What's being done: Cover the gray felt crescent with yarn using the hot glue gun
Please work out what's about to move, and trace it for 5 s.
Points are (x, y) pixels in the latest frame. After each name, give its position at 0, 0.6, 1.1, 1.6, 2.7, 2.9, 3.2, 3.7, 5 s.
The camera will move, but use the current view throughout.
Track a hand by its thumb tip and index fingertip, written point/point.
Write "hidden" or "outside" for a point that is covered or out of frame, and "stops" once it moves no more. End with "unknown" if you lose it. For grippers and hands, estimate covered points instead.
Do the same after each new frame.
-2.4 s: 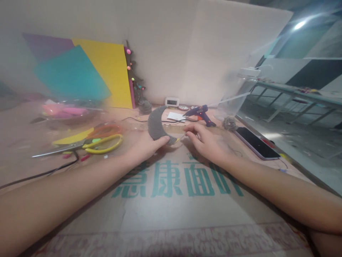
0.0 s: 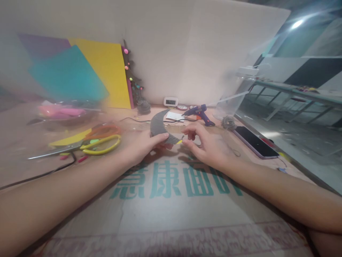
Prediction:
gray yarn-wrapped crescent: (158, 126) (172, 131) (181, 162) (180, 167) (180, 165) (180, 165) (181, 167) (182, 168) (183, 170)
gray yarn strand: (183, 138) (188, 139) hidden hidden (176, 136) (176, 138) (176, 140) (176, 141) (177, 143)
left hand: (170, 134)/(171, 136) (163, 127)/(168, 147) (177, 145)/(172, 134) (175, 147)/(179, 134) (175, 146)/(177, 138) (174, 146)/(177, 140) (175, 148)/(176, 142) (176, 148)/(176, 144) (176, 149)/(174, 148)
right hand: (185, 140)/(184, 134) (191, 136)/(192, 138) (184, 130)/(188, 136) (183, 134)/(185, 138) (185, 135)/(186, 137) (185, 135)/(187, 138) (185, 135)/(186, 139) stops

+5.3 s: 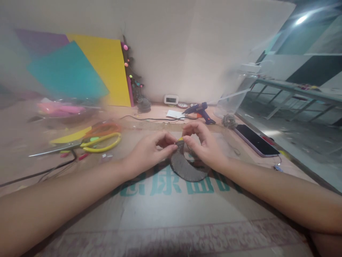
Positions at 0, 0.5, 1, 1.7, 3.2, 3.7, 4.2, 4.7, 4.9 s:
gray yarn-wrapped crescent: (183, 168) (182, 167) (182, 161) (182, 161) (180, 160) (182, 158) (181, 159) (182, 156) (180, 156)
left hand: (176, 147)/(175, 146) (176, 144)/(168, 143) (173, 138)/(173, 145) (174, 140)/(172, 143) (163, 124)/(160, 134) (168, 134)/(163, 134) (166, 125)/(163, 138) (167, 128)/(165, 141) (169, 134)/(171, 131)
right hand: (183, 138)/(183, 134) (179, 141)/(181, 145) (181, 137)/(186, 141) (180, 138)/(183, 143) (177, 139)/(182, 144) (177, 139)/(180, 144) (176, 142)/(180, 144) (181, 134)/(185, 140) (181, 135)/(185, 140)

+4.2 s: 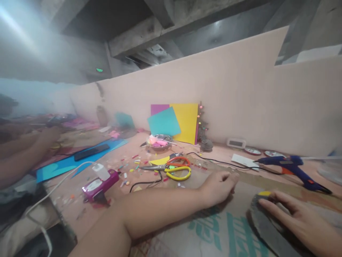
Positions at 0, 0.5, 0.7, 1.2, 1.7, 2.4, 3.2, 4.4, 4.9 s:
gray yarn-wrapped crescent: (267, 230) (270, 225) (266, 224) (252, 185) (248, 179) (263, 177) (262, 177) (244, 171) (244, 171)
left hand: (240, 175)/(235, 188) (244, 179)/(239, 193) (246, 187)/(246, 184) (247, 189)/(255, 189) (236, 186)/(256, 187) (256, 201)/(244, 189) (238, 176)/(236, 185) (244, 182)/(237, 187) (244, 182)/(238, 187)
right hand: (257, 201)/(260, 205) (265, 193)/(271, 204) (264, 194)/(271, 203) (283, 194)/(278, 183) (273, 192)/(262, 194) (266, 195)/(270, 205) (267, 197)/(272, 205) (258, 198)/(254, 198) (258, 200)/(260, 206)

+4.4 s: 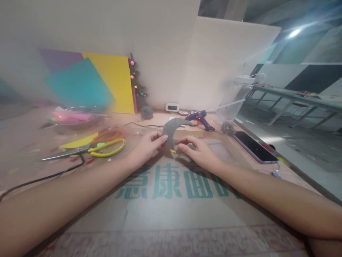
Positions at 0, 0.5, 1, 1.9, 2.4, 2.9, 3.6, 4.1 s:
gray yarn-wrapped crescent: (170, 128) (170, 128) (168, 126) (168, 119) (153, 134) (155, 133) (157, 138) (157, 139)
left hand: (169, 136)/(166, 142) (169, 136)/(166, 142) (168, 135)/(166, 140) (173, 140)/(173, 138) (170, 136)/(164, 148) (172, 137)/(166, 150) (173, 143)/(167, 151) (175, 143)/(166, 155)
right hand: (178, 145)/(176, 146) (178, 147)/(179, 150) (187, 138)/(183, 136) (180, 148)/(183, 152) (177, 150)/(181, 146) (181, 145)/(179, 152) (178, 150)/(178, 156) (178, 150)/(179, 156)

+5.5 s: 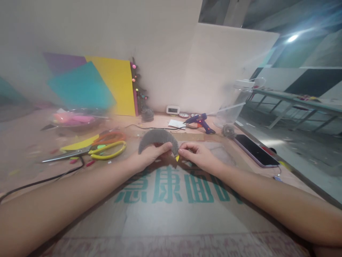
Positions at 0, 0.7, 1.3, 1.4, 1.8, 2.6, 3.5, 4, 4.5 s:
gray yarn-wrapped crescent: hidden (157, 134) (161, 136) (162, 136) (164, 139) (163, 139) (161, 136) stops
gray yarn strand: (179, 151) (180, 147) (179, 153) (178, 156) (179, 155) (181, 147) (184, 162) stops
right hand: (177, 151)/(179, 156) (180, 145)/(181, 155) (177, 151)/(179, 158) (177, 153)/(178, 159) (178, 154)/(181, 160) (181, 146)/(181, 155) unknown

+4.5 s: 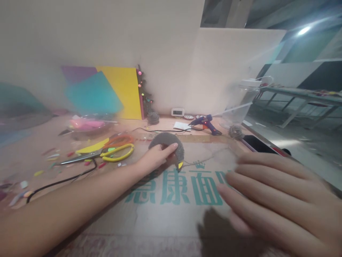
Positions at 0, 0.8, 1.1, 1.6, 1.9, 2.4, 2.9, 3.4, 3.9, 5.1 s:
gray yarn-wrapped crescent: (168, 138) (166, 134) (163, 132) (163, 132) (164, 134) (166, 135) (165, 135) (157, 128) stops
blue hot glue gun: (204, 121) (204, 121) (204, 121) (204, 121) (204, 121) (204, 122) (217, 117) (201, 133) (197, 138) (198, 147)
gray yarn strand: (190, 164) (184, 161) (183, 163) (183, 156) (180, 149) stops
left hand: (179, 144)/(171, 157) (175, 141)/(171, 152) (172, 139)/(170, 150) (173, 138)/(170, 149) (174, 139)/(170, 151) (176, 141)/(171, 152) (175, 141)/(171, 151) (165, 132)/(164, 142) stops

